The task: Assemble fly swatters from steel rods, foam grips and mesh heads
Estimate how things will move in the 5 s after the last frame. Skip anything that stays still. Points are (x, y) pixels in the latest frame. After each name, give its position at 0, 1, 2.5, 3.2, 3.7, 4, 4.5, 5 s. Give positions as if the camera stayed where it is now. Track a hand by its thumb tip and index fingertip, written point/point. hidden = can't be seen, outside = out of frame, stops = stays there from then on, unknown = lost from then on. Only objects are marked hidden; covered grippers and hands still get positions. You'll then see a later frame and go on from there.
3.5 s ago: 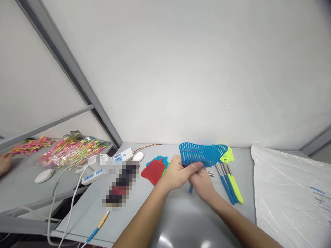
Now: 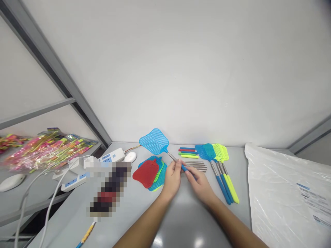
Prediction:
blue fly swatter: (169, 154) (159, 155) (178, 172) (182, 177) (181, 180) (183, 182) (180, 178) (170, 175)
left hand: (180, 161)/(184, 165) (166, 157)/(172, 165) (179, 159)/(182, 168) (180, 159)/(184, 168) (180, 160)/(186, 166) (183, 161)/(188, 167) (173, 155)/(178, 159) (154, 149)/(161, 151)
right hand: (186, 172)/(182, 171) (181, 180)/(188, 187) (178, 181)/(182, 187) (181, 174)/(181, 184) (179, 177)/(184, 188) (182, 172)/(185, 185) (179, 175)/(179, 185) (172, 182)/(173, 193)

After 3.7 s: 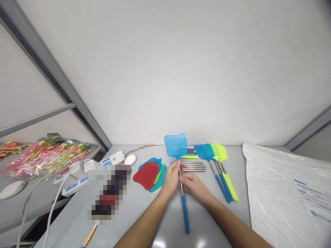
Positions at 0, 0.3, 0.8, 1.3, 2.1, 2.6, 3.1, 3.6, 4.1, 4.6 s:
blue fly swatter: (181, 180) (183, 182) (179, 178) (170, 176) (179, 177) (169, 170) (168, 171) (170, 170) (167, 159) (159, 164)
left hand: (179, 160)/(186, 166) (182, 161)/(188, 167) (172, 156)/(178, 160) (153, 150)/(160, 153) (174, 160)/(180, 166) (159, 153)/(164, 158) (147, 149)/(152, 153) (146, 151)/(154, 153) (179, 167)/(186, 174) (149, 154)/(157, 161)
right hand: (179, 177)/(184, 188) (182, 173)/(185, 185) (178, 175)/(179, 186) (172, 182)/(174, 194) (179, 178)/(182, 188) (176, 178)/(178, 189) (181, 184)/(188, 195) (198, 188)/(207, 197) (195, 183)/(199, 193) (209, 197)/(216, 207)

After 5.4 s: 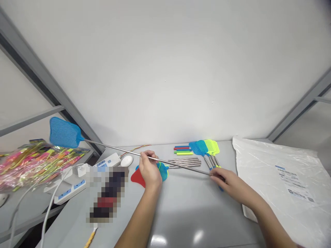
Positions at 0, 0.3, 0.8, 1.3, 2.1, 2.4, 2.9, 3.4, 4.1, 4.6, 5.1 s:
blue fly swatter: (155, 160) (154, 155) (140, 153) (142, 151) (150, 137) (148, 139) (140, 131) (131, 138) (141, 138) (145, 144) (147, 153)
left hand: (143, 153)/(152, 154) (173, 159)/(182, 162) (146, 152)/(155, 156) (189, 161)/(192, 163) (191, 149)/(193, 151) (185, 153)/(188, 155) (179, 158)/(189, 158) (167, 155)/(172, 160) (207, 177)/(217, 182) (184, 164)/(198, 164) (150, 154)/(161, 158)
right hand: (212, 175)/(210, 179) (197, 171)/(198, 177) (202, 171)/(205, 177) (208, 172)/(208, 176) (226, 172)/(229, 176) (222, 177)/(222, 177) (220, 191)/(217, 189) (218, 192)/(218, 190) (217, 190)/(217, 192) (216, 190)/(216, 190) (215, 192)/(215, 192)

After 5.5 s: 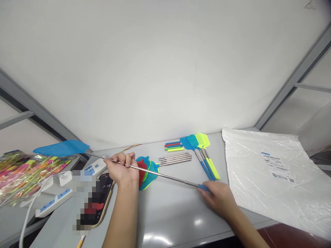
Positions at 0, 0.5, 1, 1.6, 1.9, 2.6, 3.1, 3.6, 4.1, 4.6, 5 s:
blue fly swatter: (129, 165) (144, 162) (162, 158) (159, 166) (158, 165) (166, 164) (163, 170) (157, 173) (155, 170) (153, 164) (173, 144)
left hand: (99, 160)/(117, 162) (125, 155)/(141, 161) (161, 157)/(172, 157) (122, 152)/(131, 153) (123, 149)/(132, 153) (141, 152)/(153, 152) (151, 163)/(166, 166) (143, 164)/(157, 171) (145, 162)/(158, 169) (140, 162)/(154, 160) (181, 178)/(182, 166)
right hand: (201, 189)/(203, 188) (200, 187)/(205, 190) (205, 183)/(207, 183) (202, 186)/(205, 185) (201, 185)/(204, 187) (196, 178)/(201, 180) (170, 179)/(175, 186) (162, 180)/(168, 188) (162, 178)/(159, 178) (162, 177)/(158, 176) (183, 156)/(185, 157)

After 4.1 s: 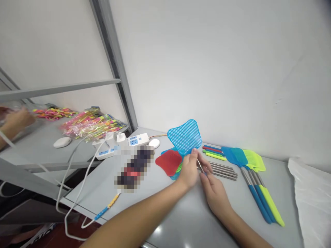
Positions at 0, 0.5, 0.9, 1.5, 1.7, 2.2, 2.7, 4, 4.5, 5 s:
blue fly swatter: (198, 163) (195, 156) (219, 144) (251, 168) (259, 174) (255, 177) stops
red mesh swatter head: (169, 163) (169, 163) (169, 163) (169, 163) (169, 163) (169, 163) (166, 158) (169, 161) (180, 168) (197, 198)
left hand: (196, 149)/(205, 163) (187, 148)/(199, 152) (227, 187)/(231, 174) (218, 179)/(218, 172) (216, 177)/(218, 170) (215, 178)/(213, 170) (195, 155)/(190, 146) (183, 154)/(176, 150) (188, 153)/(185, 155) (212, 178)/(210, 176)
right hand: (203, 175)/(196, 175) (204, 174)/(198, 172) (234, 164)/(234, 166) (269, 182)/(268, 190) (270, 187)/(269, 194) (217, 175)/(217, 175) (214, 180)/(214, 179) (219, 175)/(218, 178) (219, 172)/(219, 174) (220, 172)/(220, 174)

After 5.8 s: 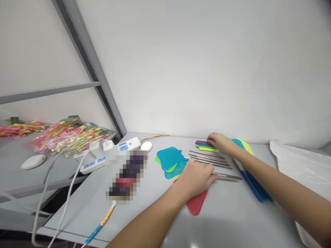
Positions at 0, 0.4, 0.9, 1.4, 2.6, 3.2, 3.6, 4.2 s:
red foam grip: (205, 144) (205, 144) (205, 144) (229, 146) (236, 162) stops
steel rod: (222, 178) (207, 170) (208, 169) (207, 158) (209, 152) stops
left hand: (220, 177)/(209, 175) (215, 172)/(205, 171) (216, 174)/(205, 173) (212, 165)/(203, 168) (194, 149)/(187, 161) stops
right hand: (209, 139)/(208, 142) (205, 142)/(205, 144) (203, 143)/(204, 143) (229, 148)/(227, 145) (232, 164)/(231, 163) (231, 164)/(229, 163) stops

